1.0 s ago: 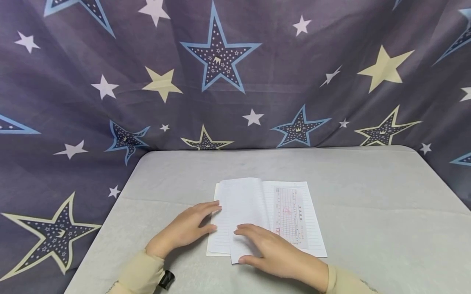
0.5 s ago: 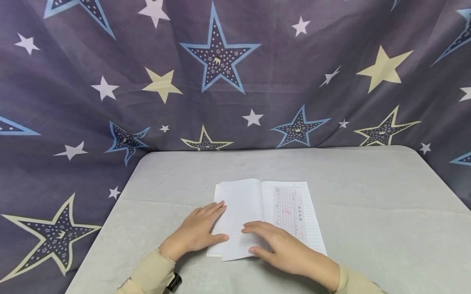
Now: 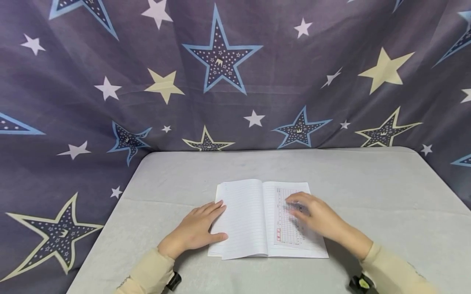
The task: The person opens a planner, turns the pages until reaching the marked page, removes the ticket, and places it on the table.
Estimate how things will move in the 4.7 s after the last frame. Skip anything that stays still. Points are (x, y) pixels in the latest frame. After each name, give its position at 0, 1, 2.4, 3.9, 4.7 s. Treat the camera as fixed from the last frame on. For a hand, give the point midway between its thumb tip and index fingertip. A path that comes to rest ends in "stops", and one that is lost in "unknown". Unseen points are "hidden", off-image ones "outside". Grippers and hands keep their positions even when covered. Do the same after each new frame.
lined planner notebook: (266, 218) (266, 218) (266, 218) (266, 218) (283, 217)
white paper ticket with red print: (291, 216) (290, 217) (341, 201) stops
left hand: (222, 219) (218, 219) (217, 219) (214, 214) (271, 211)
right hand: (283, 206) (290, 191) (335, 176) (307, 232) (310, 234)

